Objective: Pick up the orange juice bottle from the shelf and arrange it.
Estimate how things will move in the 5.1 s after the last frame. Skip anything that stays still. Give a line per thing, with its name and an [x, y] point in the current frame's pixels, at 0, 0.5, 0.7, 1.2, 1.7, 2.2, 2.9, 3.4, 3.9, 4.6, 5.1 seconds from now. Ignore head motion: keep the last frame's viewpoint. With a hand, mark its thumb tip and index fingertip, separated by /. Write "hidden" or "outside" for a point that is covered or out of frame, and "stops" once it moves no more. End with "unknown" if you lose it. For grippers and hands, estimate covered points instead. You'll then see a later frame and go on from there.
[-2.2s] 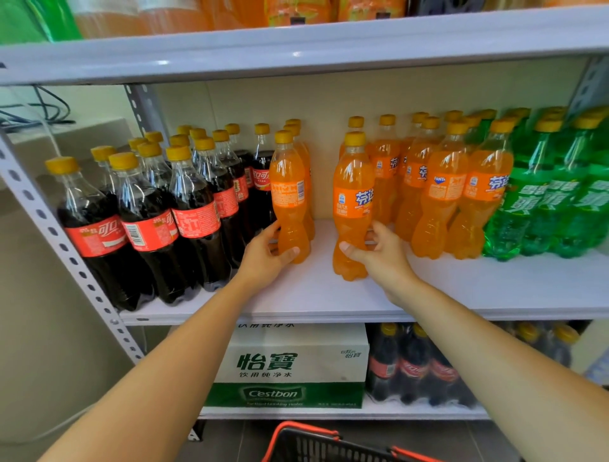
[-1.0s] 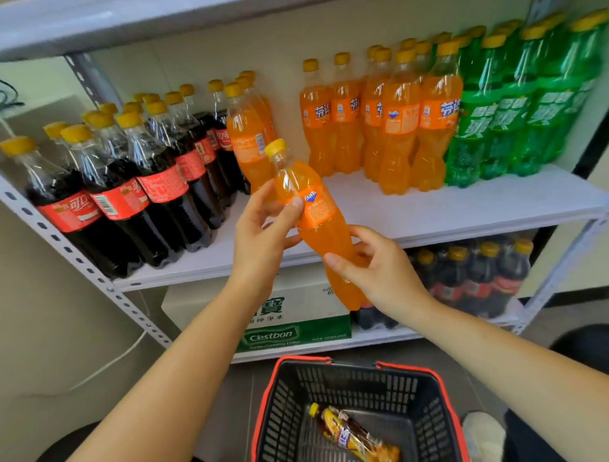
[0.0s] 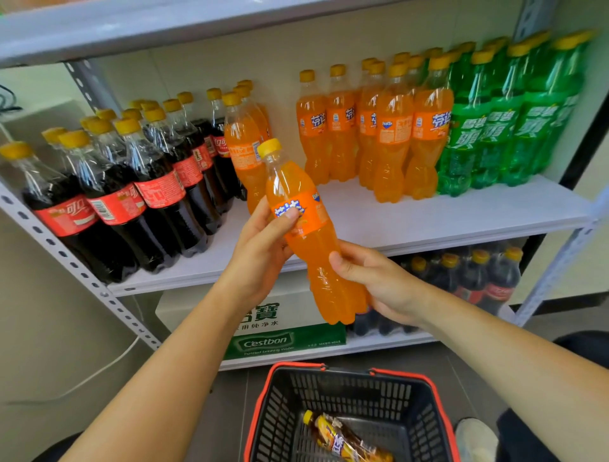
orange Fanta bottle: [307, 231] [312, 232] [319, 228] [314, 245] [332, 267] [343, 289] [347, 285] [353, 279] [394, 244] [390, 299] [382, 305]
left hand: [294, 211]/[300, 197] [306, 204]/[293, 184] [300, 203]/[290, 176] [297, 205]/[294, 182] [324, 227]/[320, 195] [321, 244]/[330, 238] [317, 251]/[330, 242] [315, 248]/[311, 217] [364, 322]/[352, 271] [388, 307]/[377, 258] [365, 270]/[371, 272]
right hand: [331, 257]/[311, 247] [323, 247]/[321, 235] [334, 235]/[319, 230] [332, 253]/[316, 246] [320, 285]/[327, 239] [334, 311]/[336, 257] [336, 304]/[339, 253] [345, 286]/[346, 252] [418, 231]/[399, 224] [371, 324]/[369, 260] [365, 332]/[362, 263]

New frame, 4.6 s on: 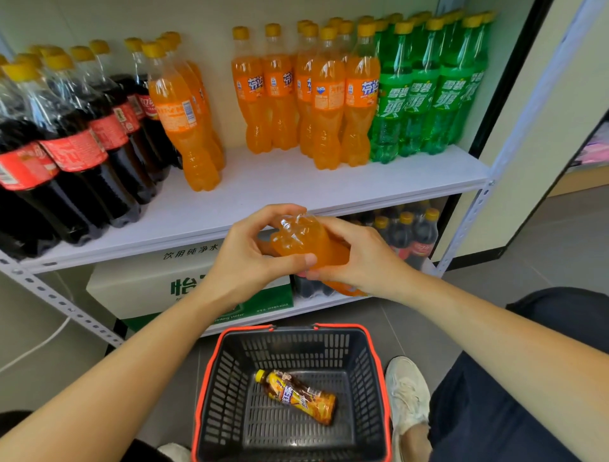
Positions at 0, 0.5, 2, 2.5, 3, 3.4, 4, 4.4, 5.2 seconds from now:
orange Fanta bottle: [319, 251] [312, 257] [310, 244] [304, 199] [224, 166] [201, 144] [183, 140] [178, 135] [185, 134]
orange Fanta bottle: [251, 91] [251, 91] [251, 91] [251, 91] [251, 91] [251, 91] [251, 91] [250, 93] [249, 113]
left hand: [313, 255]/[306, 213] [294, 224]/[301, 227] [282, 245]/[282, 230] [275, 262]/[271, 237] [173, 137]/[174, 125] [168, 114]/[159, 95] [198, 179]/[180, 159] [196, 170]/[177, 165] [205, 182]/[187, 170]
right hand: [303, 275]/[302, 219] [298, 282]/[296, 222] [309, 226]/[307, 208] [327, 162]/[351, 124] [269, 209]/[280, 170] [218, 204]/[222, 183] [239, 186]/[234, 165] [242, 128]/[261, 116] [249, 152]/[256, 137]

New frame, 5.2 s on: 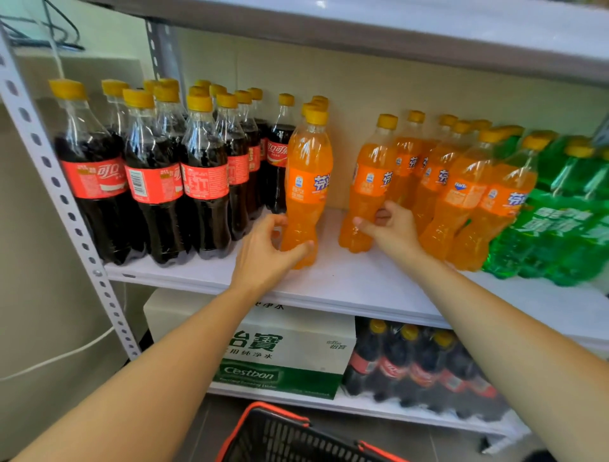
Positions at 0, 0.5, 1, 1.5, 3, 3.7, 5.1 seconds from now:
orange Fanta bottle: [370, 186] [383, 211] [390, 287] [392, 318] [402, 335] [423, 379] [491, 343]
left hand: [311, 244]/[291, 224] [302, 244]/[284, 222] [400, 259]/[367, 226] [410, 289]/[389, 268] [373, 290]/[367, 261] [421, 321]/[423, 278] [407, 313]/[408, 278]
right hand: [354, 221]/[365, 208] [366, 246]/[373, 223] [358, 327]/[392, 309] [369, 357]/[371, 317] [365, 374]/[406, 327] [378, 377]/[394, 306] [454, 331]/[469, 278]

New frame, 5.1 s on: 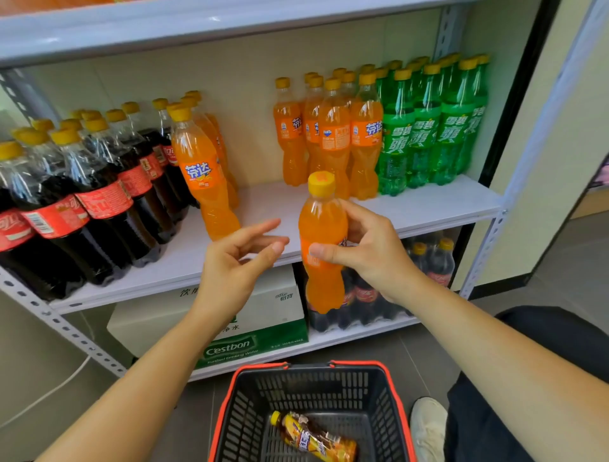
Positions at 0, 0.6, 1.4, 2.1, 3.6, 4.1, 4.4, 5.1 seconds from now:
orange Fanta bottle: [203, 176] [203, 176] [203, 176] [203, 176] [203, 176] [203, 176] [203, 176] [188, 180]
orange Fanta bottle: [324, 243] [335, 204] [308, 219] [310, 210] [265, 213] [232, 200] [246, 177] [246, 147]
left hand: [281, 246]/[280, 220] [291, 238]/[275, 219] [302, 201]/[299, 184] [284, 218]/[299, 205] [232, 216]/[218, 201] [190, 197]/[174, 170] [224, 233]/[189, 208] [216, 218]/[196, 207]
right hand: [312, 245]/[316, 204] [364, 176]/[350, 205] [318, 240]/[314, 193] [312, 233]/[315, 190] [299, 226]/[321, 218] [247, 234]/[252, 198] [246, 212]/[253, 189] [248, 189]/[256, 175]

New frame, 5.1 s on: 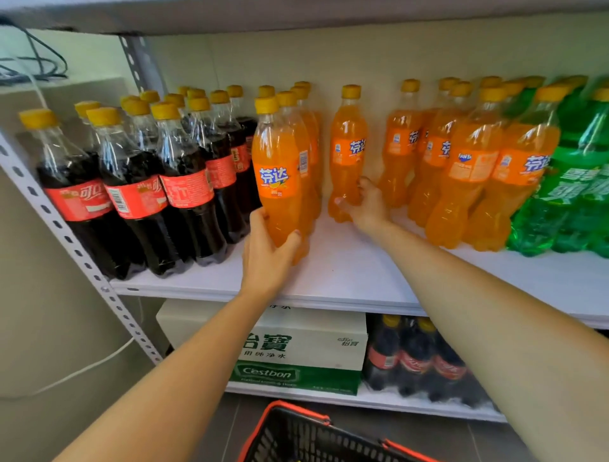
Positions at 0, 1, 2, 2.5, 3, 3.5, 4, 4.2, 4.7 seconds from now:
orange Fanta bottle: [347, 154] [338, 145] stops
orange Fanta bottle: [402, 144] [402, 144] [391, 157] [434, 211] [433, 235] [433, 209] [445, 220] [427, 225] [414, 227]
left hand: [298, 233]/[278, 214] [333, 229]/[332, 210] [404, 188]/[380, 164] [424, 254]/[407, 232] [417, 270]/[412, 261] [390, 260]/[385, 245] [427, 278]/[400, 230] [426, 274]/[391, 223] [392, 253]/[402, 229]
right hand: [335, 203]/[347, 189] [386, 230]/[392, 201] [437, 239]/[465, 205] [440, 215]/[462, 178] [470, 195]/[452, 179] [471, 191]/[448, 182] [476, 189]/[460, 171] [458, 194]/[446, 168] [445, 210]/[436, 175]

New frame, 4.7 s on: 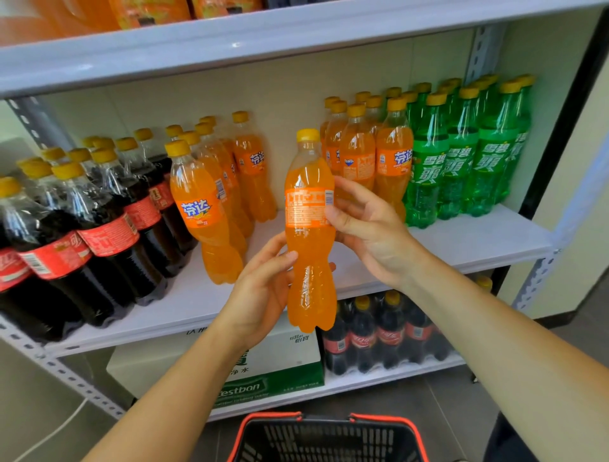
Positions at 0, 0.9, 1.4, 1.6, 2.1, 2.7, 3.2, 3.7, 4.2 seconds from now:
orange Fanta bottle: [310, 229] [304, 239] [331, 290] [340, 320] [348, 347] [337, 364] [348, 308] [370, 317] [361, 358]
left hand: [298, 253]/[308, 231] [288, 248]/[300, 233] [278, 240]/[284, 214] [306, 277]/[299, 245] [311, 314]/[304, 292] [291, 289]/[289, 279] [342, 382]/[338, 338] [332, 390]/[327, 343] [332, 359]/[318, 306]
right hand: [326, 211]/[323, 183] [319, 215]/[316, 188] [322, 290]/[318, 228] [325, 329]/[319, 265] [329, 367]/[322, 297] [332, 357]/[317, 293] [347, 293]/[350, 242] [400, 287]/[391, 263] [382, 342]/[385, 299]

